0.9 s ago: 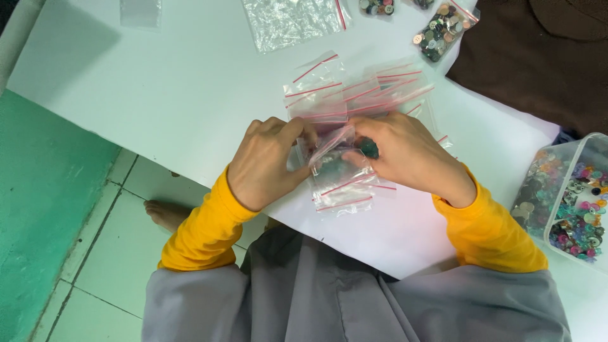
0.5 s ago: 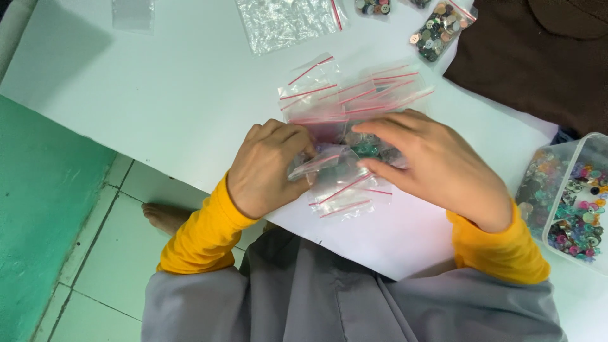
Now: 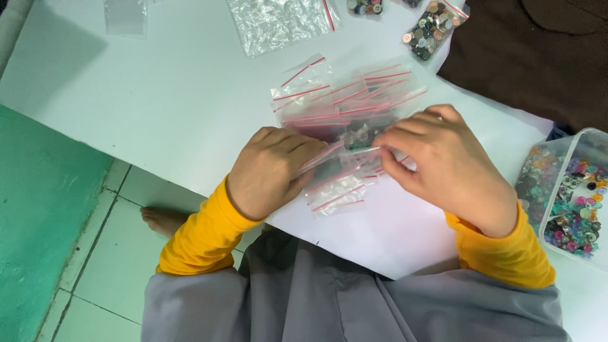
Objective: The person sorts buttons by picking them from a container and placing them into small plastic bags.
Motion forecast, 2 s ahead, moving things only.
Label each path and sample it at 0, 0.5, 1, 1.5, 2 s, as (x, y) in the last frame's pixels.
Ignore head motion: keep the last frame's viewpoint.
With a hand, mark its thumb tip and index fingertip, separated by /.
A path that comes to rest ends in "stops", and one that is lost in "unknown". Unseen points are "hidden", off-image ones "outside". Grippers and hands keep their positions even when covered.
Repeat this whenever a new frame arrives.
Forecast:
small clear zip bag with red seal: (335, 189) (348, 175) (335, 165) (329, 160) (336, 169)
small clear zip bag with red seal: (366, 190) (366, 183) (376, 160) (366, 178) (342, 196)
left hand: (311, 166)/(327, 149) (310, 160)/(318, 149) (311, 158)/(316, 141) (311, 159)/(318, 145) (308, 163)/(323, 148)
right hand: (383, 149)/(379, 151) (371, 206)/(376, 168) (378, 145)/(381, 143) (383, 210)/(370, 156) (347, 189)/(332, 188)

